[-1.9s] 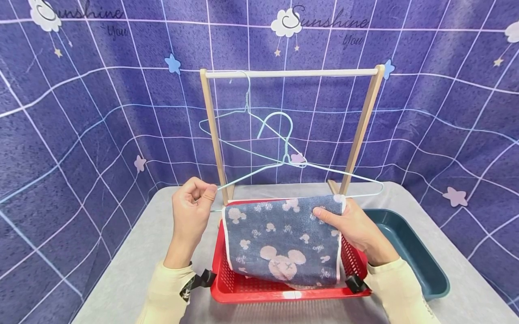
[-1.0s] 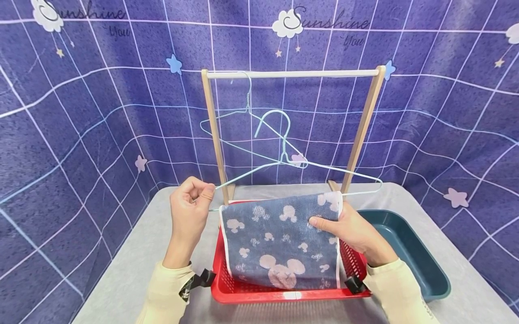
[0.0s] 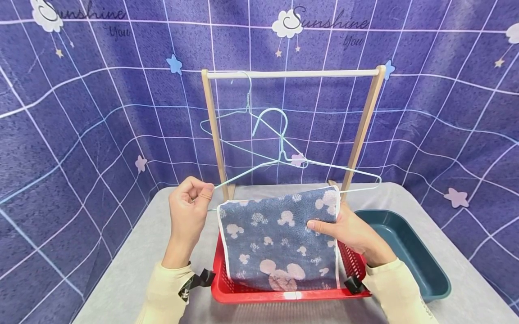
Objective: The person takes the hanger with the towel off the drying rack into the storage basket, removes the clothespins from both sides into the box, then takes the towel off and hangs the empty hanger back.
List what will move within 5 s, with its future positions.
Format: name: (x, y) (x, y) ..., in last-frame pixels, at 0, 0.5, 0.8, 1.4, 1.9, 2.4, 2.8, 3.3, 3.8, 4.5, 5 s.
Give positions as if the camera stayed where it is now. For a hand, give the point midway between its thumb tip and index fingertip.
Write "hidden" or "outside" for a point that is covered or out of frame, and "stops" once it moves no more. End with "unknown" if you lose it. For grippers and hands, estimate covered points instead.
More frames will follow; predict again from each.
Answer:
blue Mickey-pattern towel: (280, 241) (280, 241) (281, 243) (281, 245) (282, 246) (281, 246) (281, 244) (281, 248) (289, 261) (293, 263) (295, 268)
right hand: (312, 200) (308, 202) (305, 207) (310, 215) (309, 209) (311, 207) (310, 213) (304, 219) (309, 232) (319, 235) (326, 223)

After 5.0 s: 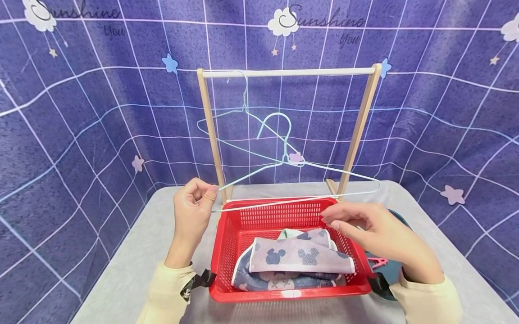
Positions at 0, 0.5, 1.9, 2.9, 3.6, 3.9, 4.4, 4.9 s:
light blue wire hanger: (285, 162) (288, 165) (290, 168) (291, 167) (328, 145) (335, 141) (335, 140) (355, 106)
left hand: (210, 190) (212, 191) (214, 193) (214, 189) (203, 154) (207, 153) (214, 160) (214, 160)
right hand: (323, 222) (363, 184) (355, 186) (360, 185) (400, 175) (406, 174) (405, 171) (427, 147)

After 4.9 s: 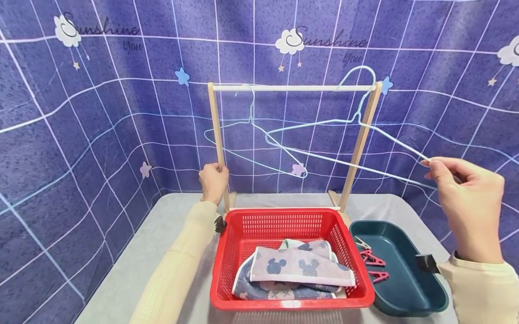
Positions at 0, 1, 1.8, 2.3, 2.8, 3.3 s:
light blue wire hanger: (357, 121) (341, 105) (331, 122) (329, 123) stops
right hand: (425, 162) (396, 133) (381, 145) (376, 149) stops

